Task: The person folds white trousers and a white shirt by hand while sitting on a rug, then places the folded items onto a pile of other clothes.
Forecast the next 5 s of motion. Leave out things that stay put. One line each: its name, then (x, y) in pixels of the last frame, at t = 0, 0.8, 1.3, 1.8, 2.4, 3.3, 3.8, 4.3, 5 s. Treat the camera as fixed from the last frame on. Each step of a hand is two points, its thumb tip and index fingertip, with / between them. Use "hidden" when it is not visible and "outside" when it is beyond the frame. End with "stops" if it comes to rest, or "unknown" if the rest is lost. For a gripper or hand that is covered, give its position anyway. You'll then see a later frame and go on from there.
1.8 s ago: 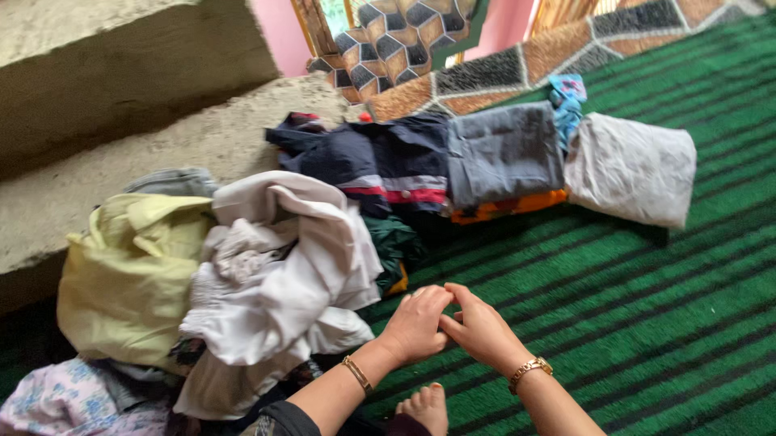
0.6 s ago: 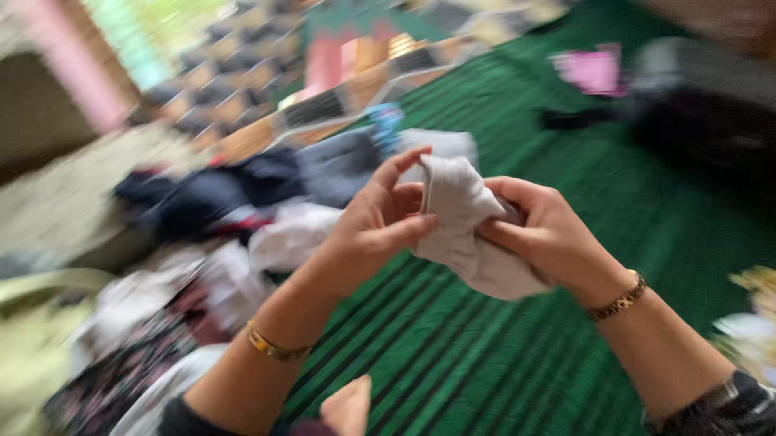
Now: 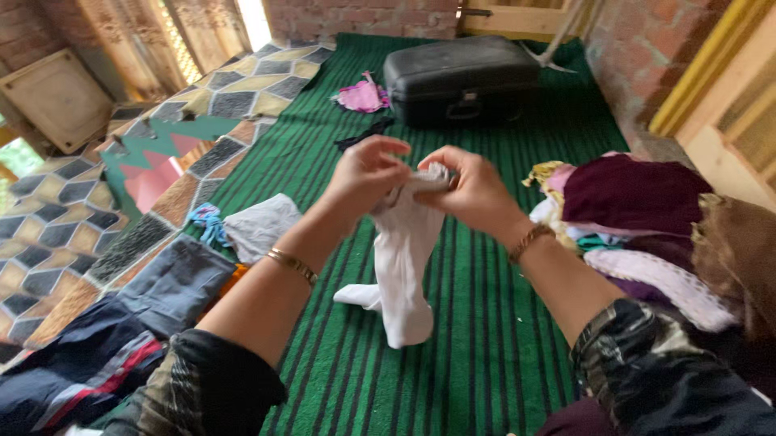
white trousers: (404, 260) (414, 266) (414, 266) (425, 248) (401, 237) (387, 284) (388, 279) (384, 282) (392, 268)
left hand: (409, 170)/(409, 147) (404, 223)/(418, 179) (395, 247)/(408, 186) (389, 218)/(400, 203) (356, 166)/(361, 160) (285, 270)/(291, 259) (364, 324)/(367, 324) (369, 326)/(372, 321) (306, 284)/(308, 284)
right hand: (421, 200)/(422, 162) (433, 200)/(434, 186) (425, 207)/(437, 201) (452, 178)/(465, 170) (482, 191)/(474, 190) (418, 307)/(403, 288) (468, 291)/(460, 290) (446, 285)/(443, 286) (529, 281)/(528, 280)

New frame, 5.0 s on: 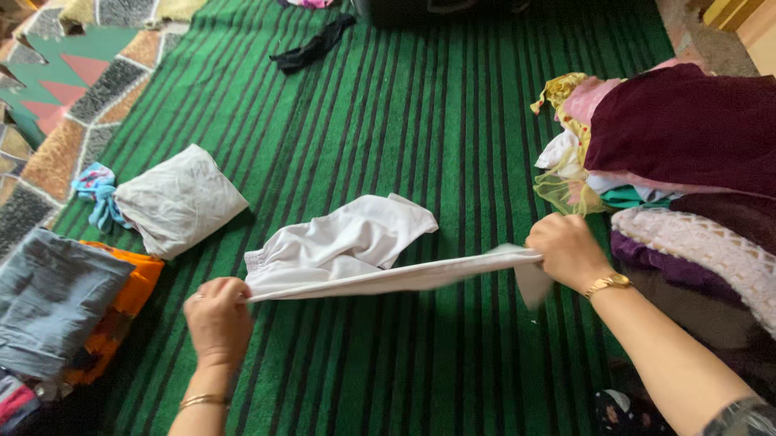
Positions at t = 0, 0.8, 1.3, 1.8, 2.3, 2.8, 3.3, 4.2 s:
white trousers: (358, 257) (349, 301) (356, 282) (370, 301) (385, 292) (378, 250) (368, 274) (385, 267)
left hand: (243, 296)/(245, 297) (333, 292)/(340, 285) (343, 315)/(348, 304) (312, 269)/(316, 265) (333, 263)/(340, 257) (286, 194)/(289, 179) (275, 242)/(258, 241) (350, 282)/(362, 270)
right hand: (538, 258)/(536, 258) (446, 267)/(444, 259) (457, 214)/(454, 209) (468, 275)/(458, 273) (495, 277)/(501, 265) (559, 211)/(560, 205) (510, 239)/(509, 232) (556, 315)/(555, 320)

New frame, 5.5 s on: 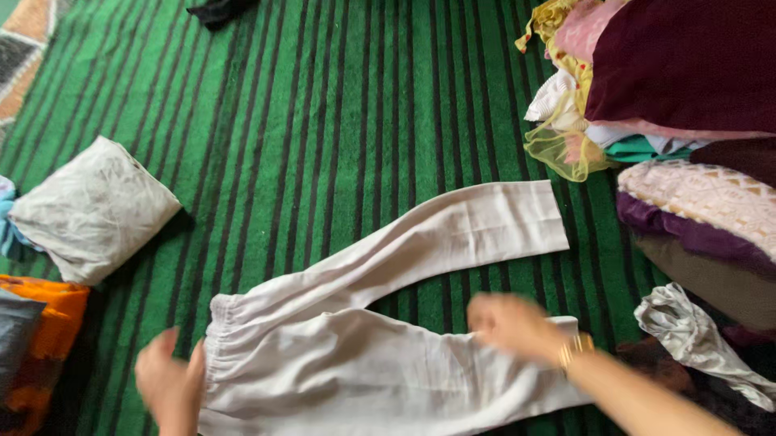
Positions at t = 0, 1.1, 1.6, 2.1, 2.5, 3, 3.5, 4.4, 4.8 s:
white trousers: (358, 327) (314, 294) (329, 262) (328, 246) (328, 253) (335, 287) (325, 286) (332, 278) (335, 280)
left hand: (205, 348)/(177, 332) (273, 269)/(283, 241) (294, 233)/(290, 232) (212, 334)/(181, 347) (233, 314)/(229, 318) (215, 382)/(205, 379) (407, 332)/(395, 299) (399, 350)/(374, 312) (396, 351)/(373, 313)
right hand: (484, 331)/(479, 323) (458, 297)/(458, 291) (537, 263)/(530, 257) (536, 295)/(522, 279) (539, 278)/(532, 275) (568, 334)/(559, 335) (406, 345)/(396, 313) (511, 330)/(516, 294) (514, 330)/(522, 298)

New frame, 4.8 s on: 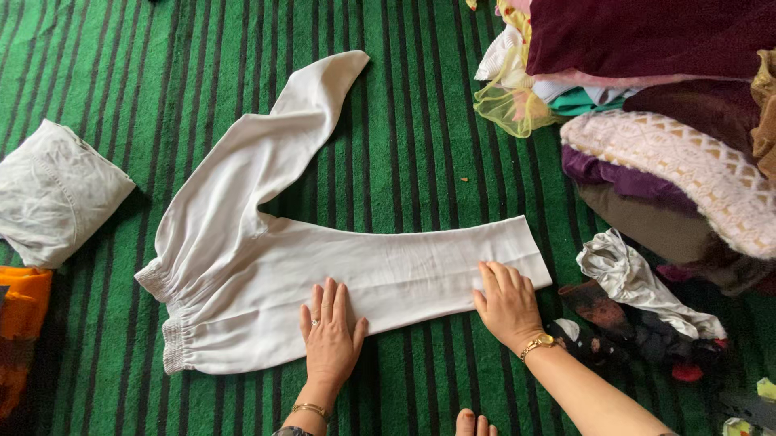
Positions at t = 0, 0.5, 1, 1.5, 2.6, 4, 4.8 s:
white trousers: (297, 254) (294, 257) (288, 257) (288, 254) (288, 257) (262, 275) (270, 274)
left hand: (363, 320)/(339, 285) (369, 322)/(374, 286) (396, 331)/(399, 305) (397, 333)/(400, 306) (438, 315)/(443, 287) (325, 316)/(306, 294) (227, 348)/(184, 321)
right hand: (476, 292)/(483, 261) (516, 260)/(538, 239) (462, 276)/(459, 273) (480, 266)/(486, 266) (462, 215)/(458, 220) (363, 307)/(360, 257) (382, 317)/(373, 269)

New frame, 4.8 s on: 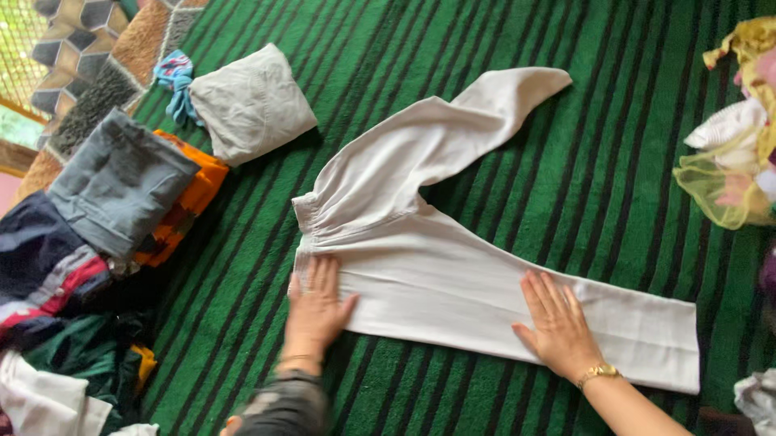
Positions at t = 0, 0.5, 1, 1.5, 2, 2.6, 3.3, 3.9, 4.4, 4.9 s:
left hand: (356, 292)/(330, 253) (467, 373)/(474, 322) (341, 276)/(321, 242) (447, 347)/(459, 320) (312, 293)/(323, 288) (305, 304)/(317, 298) (475, 343)/(476, 294) (472, 342)/(474, 295) (472, 344)/(474, 298) (456, 314)/(464, 289)
right hand: (510, 328)/(520, 279) (512, 328)/(524, 281) (511, 329)/(522, 283) (504, 352)/(513, 336) (558, 350)/(552, 338) (563, 374)/(573, 364) (536, 306)/(536, 311) (560, 299)/(559, 294) (585, 309)/(635, 285) (581, 285)/(599, 260)

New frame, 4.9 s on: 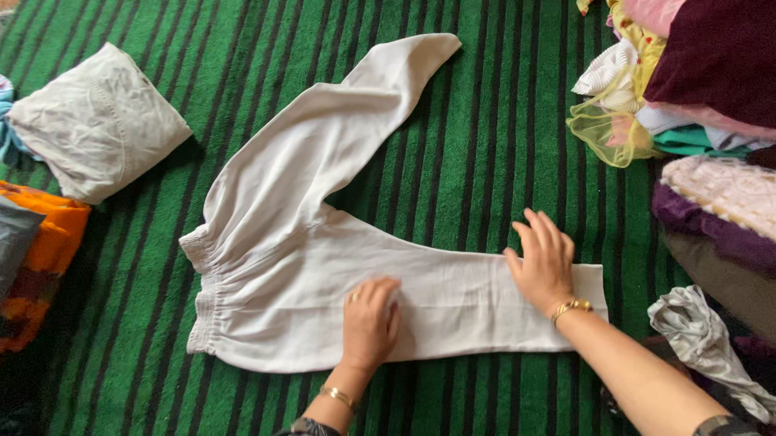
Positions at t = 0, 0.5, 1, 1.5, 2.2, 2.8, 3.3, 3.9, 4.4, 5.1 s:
white trousers: (339, 248) (341, 249) (346, 236) (364, 252) (378, 256) (379, 260) (382, 263) (376, 252) (374, 261) (358, 263)
left hand: (395, 306)/(397, 280) (337, 189)/(342, 192) (330, 212)/(335, 210) (360, 274)/(362, 267) (302, 222)/(273, 194) (326, 228)/(288, 193) (373, 257)/(345, 225) (417, 297)/(400, 249) (285, 235)/(254, 205) (290, 222)/(256, 180)
right hand: (505, 248)/(516, 222) (380, 187)/(372, 200) (449, 69)/(457, 58) (529, 169)/(556, 145) (484, 166)/(500, 132) (408, 222)/(410, 177) (411, 216)/(415, 175) (412, 214)/(415, 172) (409, 212)/(413, 173) (440, 190)/(458, 144)

